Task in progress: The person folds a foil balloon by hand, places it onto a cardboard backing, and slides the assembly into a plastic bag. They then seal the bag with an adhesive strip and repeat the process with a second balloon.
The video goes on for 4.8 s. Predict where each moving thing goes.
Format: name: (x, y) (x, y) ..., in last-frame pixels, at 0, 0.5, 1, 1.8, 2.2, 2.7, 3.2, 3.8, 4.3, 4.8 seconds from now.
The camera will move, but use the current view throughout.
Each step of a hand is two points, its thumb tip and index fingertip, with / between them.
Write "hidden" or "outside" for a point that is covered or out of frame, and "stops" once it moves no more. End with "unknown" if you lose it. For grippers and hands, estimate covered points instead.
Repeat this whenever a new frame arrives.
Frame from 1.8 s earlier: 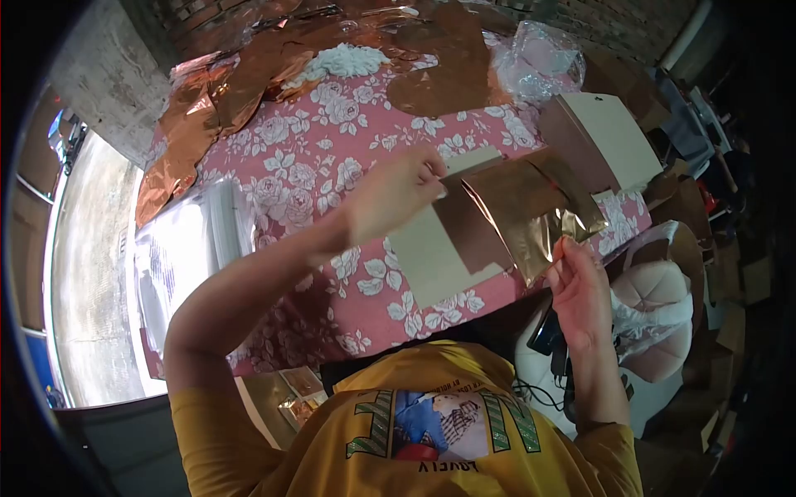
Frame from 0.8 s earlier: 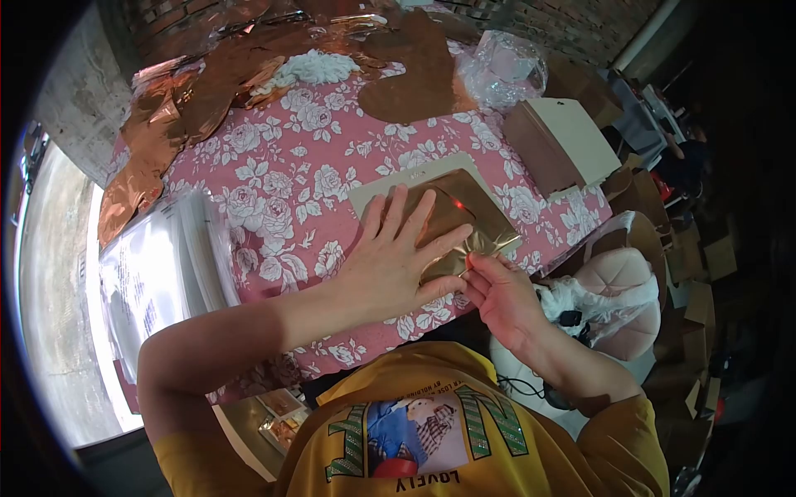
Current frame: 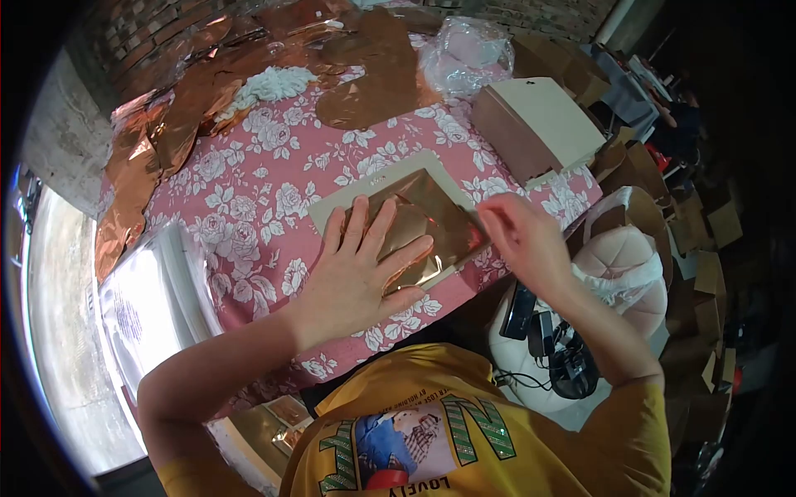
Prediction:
folded copper foil balloon: (420, 230) (397, 239) (385, 247) (395, 237) (422, 230) (422, 232) (420, 227) (457, 208) (470, 202) (509, 235)
beige cardboard backing: (400, 226) (400, 226) (400, 226) (400, 226) (400, 226) (410, 230) (408, 222) (446, 202) (458, 198) (496, 232)
clear plastic bag with warning text: hidden hidden hidden hidden hidden hidden hidden (152, 343) (161, 337) (352, 289)
left hand: (416, 292)/(427, 240) (411, 297)/(406, 241) (376, 294)/(348, 233) (411, 289)/(395, 216) (406, 292)/(402, 214) (414, 290)/(398, 213) (414, 287)/(396, 209) (181, 323)/(143, 303) (165, 332)/(155, 320) (363, 333)/(314, 292)
right hand: (484, 219)/(484, 208) (399, 229)/(401, 178) (394, 234)/(401, 178) (393, 236)/(403, 177) (495, 201)/(490, 184) (457, 246)/(442, 255) (441, 256)/(432, 262) (489, 246)/(482, 247) (504, 240)/(498, 241) (538, 269)/(531, 272)

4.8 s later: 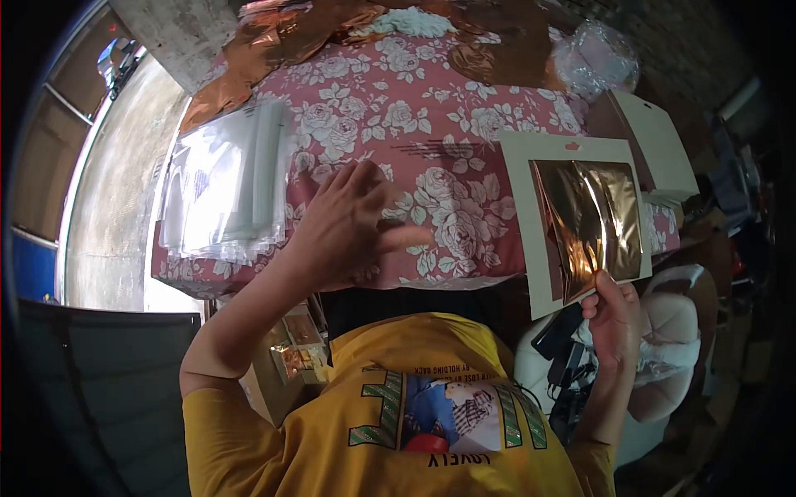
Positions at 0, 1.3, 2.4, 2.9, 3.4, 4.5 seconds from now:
folded copper foil balloon: (588, 227) (510, 300) (506, 305) (504, 305) (504, 304) (505, 287)
beige cardboard backing: (577, 221) (497, 297) (494, 303) (492, 303) (492, 302) (495, 288)
clear plastic bag with warning text: (429, 205) (450, 209) (458, 213) (459, 213) (459, 215) (452, 219)
left hand: (421, 250)/(391, 196) (423, 241)/(414, 222) (428, 222)/(423, 213) (445, 236)/(432, 210) (443, 230)/(426, 224) (426, 242)/(422, 229)
right hand: (602, 273)/(595, 273) (545, 334)/(535, 334) (544, 341)/(535, 343) (542, 340)/(532, 341) (544, 340)/(533, 342) (543, 323)/(532, 324)

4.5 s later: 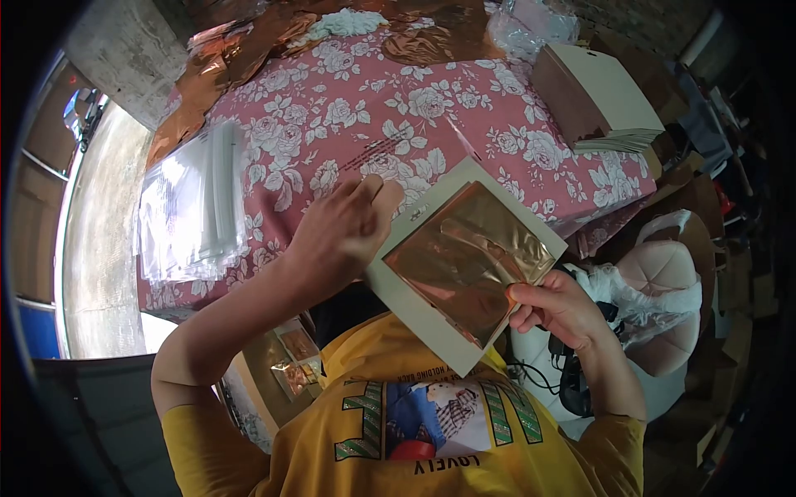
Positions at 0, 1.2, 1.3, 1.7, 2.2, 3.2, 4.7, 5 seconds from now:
folded copper foil balloon: (469, 258) (452, 245) (450, 243) (455, 240) (459, 235) (444, 230) (438, 243) (447, 247)
beige cardboard backing: (463, 262) (445, 247) (444, 245) (445, 243) (450, 237) (435, 231) (429, 246) (439, 249)
clear plastic bag with warning text: (398, 199) (392, 196) (391, 194) (387, 193) (395, 183) (377, 179) (372, 197) (384, 197)
left hand: (377, 226)/(370, 214) (366, 233)/(369, 216) (368, 225)/(367, 211) (402, 198)/(407, 179) (423, 173)/(428, 161) (422, 158)/(427, 150) (415, 185)/(425, 133) (446, 192)/(457, 145)
right hand: (515, 288)/(506, 291) (487, 276)/(480, 285) (486, 276)/(478, 285) (485, 273)/(478, 277) (484, 268)/(476, 272) (468, 260)/(460, 269) (473, 277)/(468, 281) (482, 283)/(474, 283)

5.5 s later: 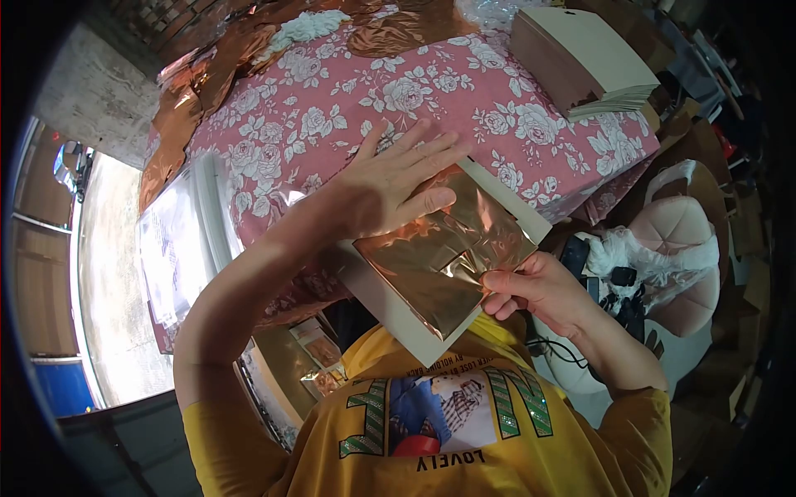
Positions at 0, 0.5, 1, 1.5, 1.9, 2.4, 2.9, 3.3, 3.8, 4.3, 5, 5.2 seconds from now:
folded copper foil balloon: (445, 246) (442, 238) (445, 224) (438, 224) (428, 221) (414, 220) (433, 238) (422, 246) (399, 229) (378, 216) (378, 199) (378, 200)
beige cardboard backing: (437, 248) (433, 241) (433, 224) (429, 224) (421, 220) (407, 220) (425, 236) (411, 244) (396, 228) (378, 215) (379, 197) (379, 197)
clear plastic bag with warning text: (373, 205) (366, 199) (396, 181) (408, 198) (406, 196) (396, 202) (416, 218) (403, 228) (388, 215) (371, 202) (378, 188) (378, 188)
left hand: (449, 200)/(463, 146) (379, 137)/(367, 73) (331, 226)/(357, 209) (374, 282)/(367, 257) (348, 284)/(368, 257) (401, 291)/(416, 274) (415, 317)/(423, 299) (407, 308)/(409, 290) (392, 296)/(403, 292) (386, 266)/(423, 272) (367, 248)/(390, 239) (361, 248)/(384, 247)
right hand: (487, 277)/(481, 279) (485, 267)/(481, 277) (485, 260)/(478, 268) (475, 258)/(466, 269) (464, 257)/(456, 267) (442, 268)/(437, 278) (466, 280)/(461, 298) (454, 289)/(443, 294) (426, 266)/(420, 275) (408, 264)/(400, 275) (459, 249)/(464, 208) (455, 260)/(454, 215)

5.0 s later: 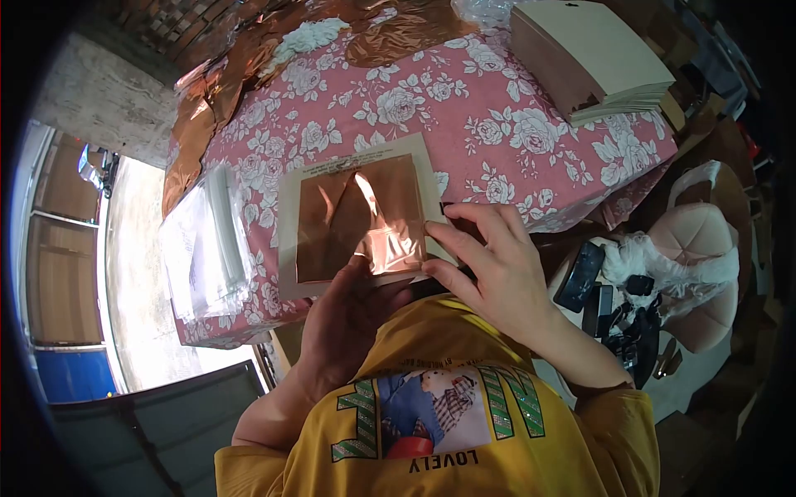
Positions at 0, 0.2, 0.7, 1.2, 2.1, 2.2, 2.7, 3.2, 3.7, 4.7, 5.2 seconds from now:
folded copper foil balloon: (359, 219) (361, 218) (358, 218) (356, 221) (358, 220) (355, 219) (365, 222) (358, 222) (369, 242) (386, 243) (373, 290)
beige cardboard backing: (361, 216) (362, 216) (359, 215) (355, 222) (357, 218) (354, 217) (360, 221) (357, 219) (366, 243) (382, 243) (371, 285)
clear plastic bag with warning text: (359, 207) (361, 207) (359, 207) (352, 213) (355, 206) (352, 206) (358, 209) (354, 208) (362, 232) (378, 233) (366, 272)
left hand: (351, 263)/(374, 254) (347, 263)/(368, 262) (356, 257)/(384, 254) (420, 327)/(415, 343) (403, 270)/(406, 224) (412, 279)/(408, 226) (410, 288)/(421, 239) (412, 286)/(423, 233) (423, 300)/(412, 239) (311, 342)/(279, 303) (296, 330)/(308, 312)
right hand: (438, 267)/(440, 228) (435, 277)/(433, 233) (442, 291)/(427, 236) (444, 284)/(444, 237) (459, 251)/(438, 227) (441, 239)/(413, 202) (432, 247)/(396, 193) (465, 220)/(456, 167) (475, 258)/(455, 237) (476, 266)/(468, 240) (486, 300)/(470, 298)

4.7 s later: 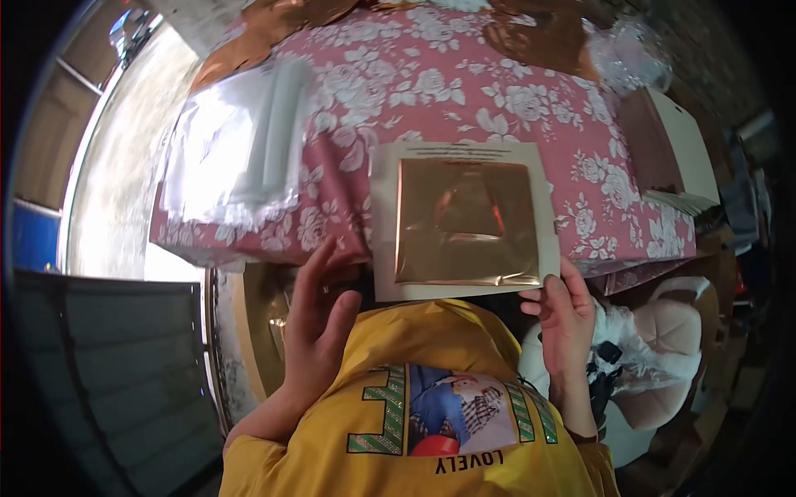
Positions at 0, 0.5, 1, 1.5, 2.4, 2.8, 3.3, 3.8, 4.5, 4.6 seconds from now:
folded copper foil balloon: (466, 222) (445, 264) (438, 283) (424, 283) (435, 256) (436, 233) (434, 225) (432, 218) (459, 227) (457, 228)
beige cardboard backing: (463, 221) (445, 259) (438, 272) (424, 270) (437, 247) (437, 222) (435, 215) (432, 207) (454, 218) (453, 219)
clear plastic bag with warning text: (463, 209) (446, 243) (442, 251) (426, 260) (437, 247) (437, 223) (435, 217) (431, 210) (455, 222) (454, 223)
left hand: (356, 300)/(329, 239) (331, 279)/(351, 262) (332, 285)/(351, 277) (324, 293)/(337, 294) (356, 330)/(321, 247) (359, 299)/(330, 245) (380, 300)/(343, 241) (370, 287)/(344, 238) (419, 313)/(368, 246) (423, 315)/(368, 245)
right hand: (552, 278)/(546, 253) (546, 313)/(525, 306) (533, 282)/(512, 285) (512, 288)/(497, 297) (525, 286)/(526, 257) (502, 303)/(530, 249) (509, 288)/(532, 244) (508, 281)/(529, 244) (504, 280)/(490, 266) (504, 273)/(489, 267)

